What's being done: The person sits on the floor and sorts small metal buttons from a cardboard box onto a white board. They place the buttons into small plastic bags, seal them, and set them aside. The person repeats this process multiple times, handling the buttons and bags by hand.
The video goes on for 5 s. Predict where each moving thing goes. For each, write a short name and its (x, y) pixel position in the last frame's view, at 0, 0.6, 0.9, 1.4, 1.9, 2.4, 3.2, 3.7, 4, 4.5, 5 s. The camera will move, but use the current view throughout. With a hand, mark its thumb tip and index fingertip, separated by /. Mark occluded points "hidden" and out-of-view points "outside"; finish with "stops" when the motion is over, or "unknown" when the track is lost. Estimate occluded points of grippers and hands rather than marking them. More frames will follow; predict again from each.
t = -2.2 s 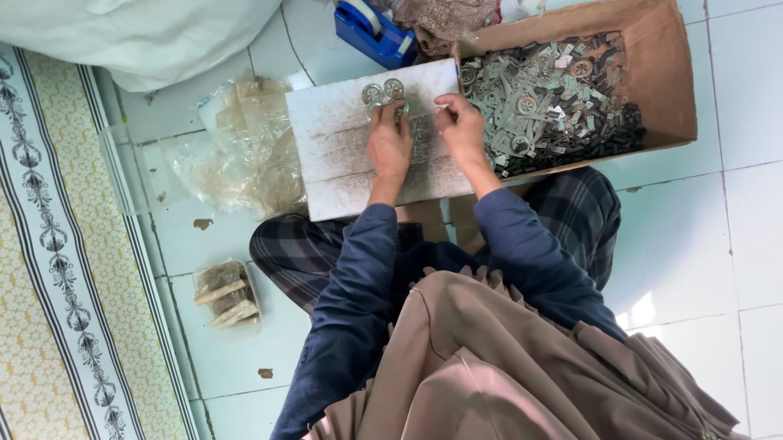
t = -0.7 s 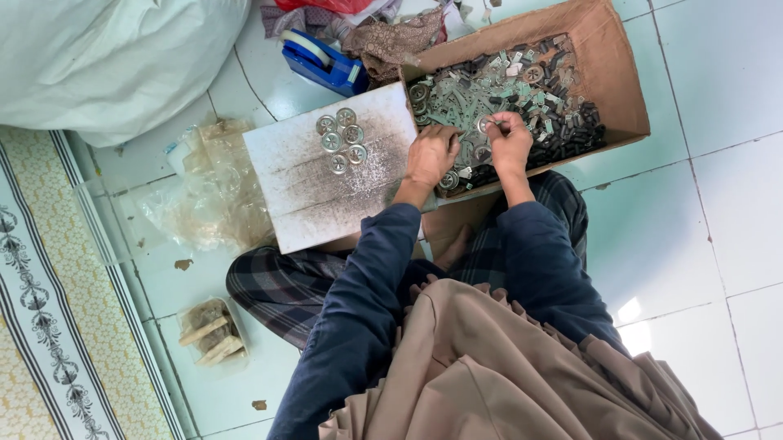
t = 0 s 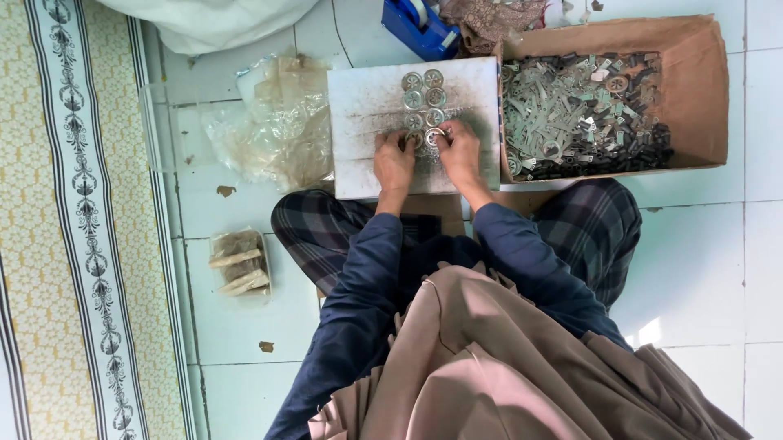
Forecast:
round metal button: hidden hidden hidden hidden hidden (543, 153) (419, 168) stops
round metal button: hidden hidden hidden hidden (565, 147) (570, 142) (441, 161) stops
small clear plastic bag: hidden hidden hidden hidden hidden hidden hidden hidden (296, 140) (294, 137) (301, 257)
left hand: (412, 141)/(405, 134) (516, 133)/(520, 123) (519, 156)/(521, 155) (520, 153)/(520, 156) (524, 139)/(532, 142) (543, 140)/(538, 137) (416, 168)/(409, 163) (381, 168)/(381, 162) (298, 183)/(293, 175) (288, 185)/(283, 170) (288, 254)/(297, 224)
right hand: (437, 136)/(440, 127) (542, 140)/(540, 136) (542, 166)/(537, 167) (556, 159)/(545, 163) (567, 146)/(570, 141) (578, 142)/(582, 141) (450, 156)/(450, 152) (402, 160)/(395, 155) (327, 187)/(319, 179) (319, 188)/(313, 184) (360, 193)/(350, 194)

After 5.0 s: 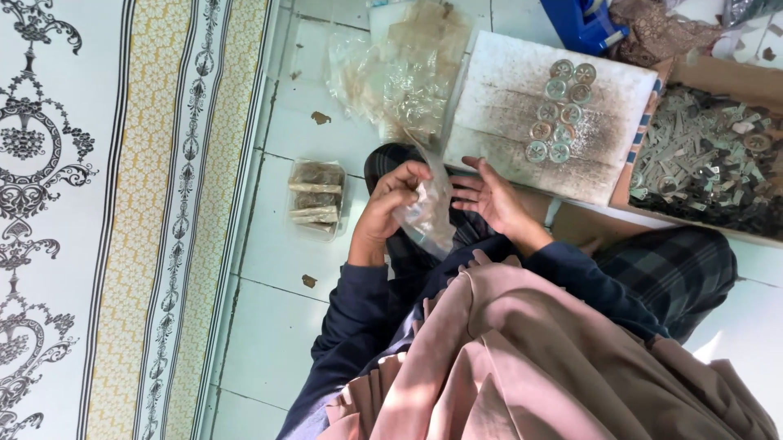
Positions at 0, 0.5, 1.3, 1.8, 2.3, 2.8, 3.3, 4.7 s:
small clear plastic bag: (426, 205) (436, 229) (562, 218) (535, 200) (527, 222) (522, 195) (523, 186) (549, 172)
left hand: (412, 199)/(429, 172) (386, 233)/(394, 212) (580, 203)/(565, 171) (535, 205)/(532, 177) (533, 210)/(521, 189) (514, 183)/(517, 163) (520, 156)/(524, 150) (519, 147)/(536, 159)
right hand: (483, 162)/(463, 160) (506, 185)/(491, 171) (567, 226)/(589, 159) (536, 220)/(551, 181) (529, 227)/(537, 188) (540, 163)/(552, 151) (583, 151)/(588, 153) (579, 169)/(583, 167)

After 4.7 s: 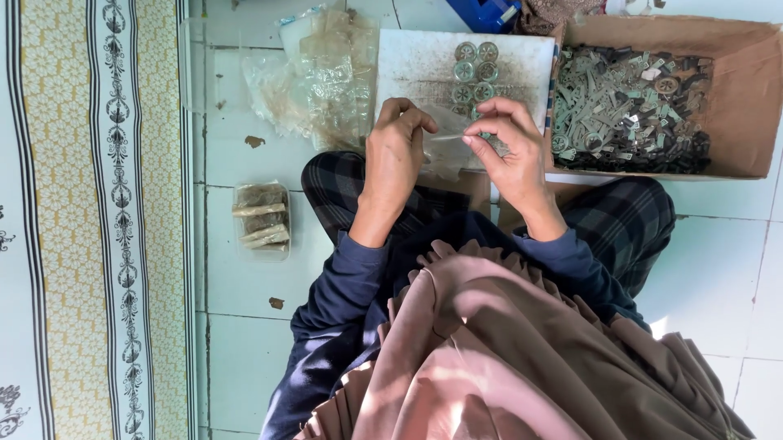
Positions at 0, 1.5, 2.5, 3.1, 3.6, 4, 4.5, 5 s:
round metal button: (483, 92) (483, 92) (483, 92) (483, 92) (479, 94) (475, 95) (471, 97) (463, 83)
round metal button: hidden hidden hidden (481, 118) (485, 86) hidden hidden hidden
small clear plastic bag: (445, 141) (452, 117) (451, 109) (449, 111) (452, 109) (455, 91) (449, 110) (456, 106)
left hand: (414, 123)/(431, 131) (413, 122)/(436, 90) (417, 108)/(434, 77) (418, 115)/(432, 82) (435, 99)/(449, 76) (425, 95)/(441, 66) (415, 106)/(436, 82) (429, 93)/(449, 64)
right hand: (468, 132)/(469, 129) (476, 102)/(480, 95) (478, 92)/(482, 87) (480, 126)/(493, 112) (500, 85)/(505, 79) (490, 74)/(490, 64) (472, 105)/(471, 93) (479, 84)/(481, 75)

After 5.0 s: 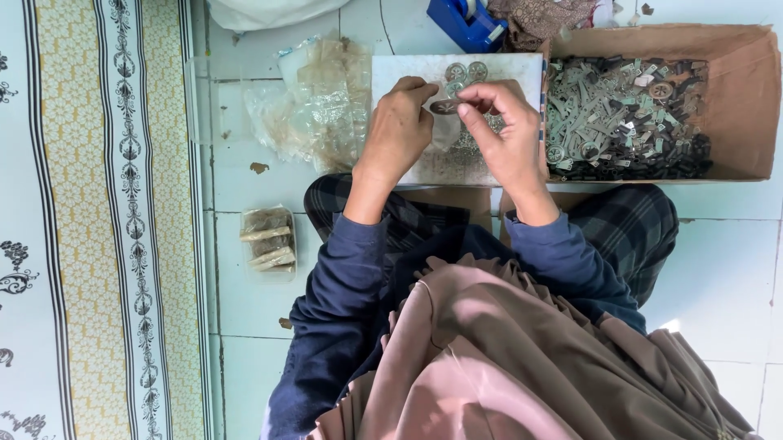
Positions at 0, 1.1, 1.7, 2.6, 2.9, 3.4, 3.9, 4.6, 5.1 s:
round metal button: (477, 71) (477, 71) (477, 71) (477, 71) (477, 71) (475, 71) (475, 74) (488, 47) hidden
small clear plastic bag: (444, 125) (448, 116) (452, 100) (441, 94) (446, 84) (449, 86) (441, 88) (445, 79) (445, 73)
left hand: (416, 114)/(434, 85) (416, 116)/(435, 84) (416, 104)/(433, 69) (406, 95)/(424, 62) (409, 89)/(426, 53) (413, 95)/(431, 60) (406, 98)/(421, 65) (409, 89)/(427, 56) (406, 79)/(423, 41)
right hand: (461, 106)/(463, 97) (499, 97)/(502, 90) (492, 77)/(492, 68) (491, 65)/(496, 57) (485, 47)/(486, 35) (477, 77)/(479, 57) (474, 82)/(481, 54) (499, 47)/(507, 39) (475, 56)/(477, 49)

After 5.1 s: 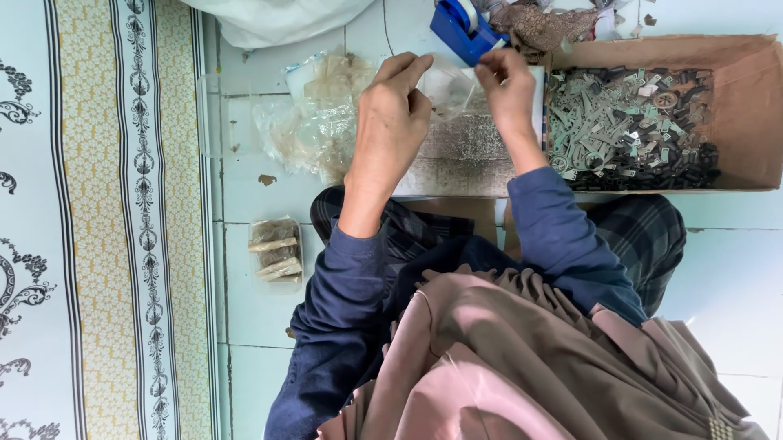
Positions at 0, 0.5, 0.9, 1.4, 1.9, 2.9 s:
round metal button: (459, 86) (459, 86) (459, 86) hidden hidden (437, 99)
small clear plastic bag: (449, 89) (441, 98) (436, 101) (442, 89) (448, 93) (441, 91)
left hand: (411, 95)/(427, 59) (408, 105)/(425, 68) (406, 106)/(420, 74) (408, 94)/(425, 57) (416, 103)/(431, 67) (416, 95)/(429, 62)
right hand: (479, 70)/(481, 63) (455, 105)/(470, 94) (485, 85)/(494, 75) (483, 53)/(485, 46) (459, 93)/(465, 75) (463, 79)/(460, 71)

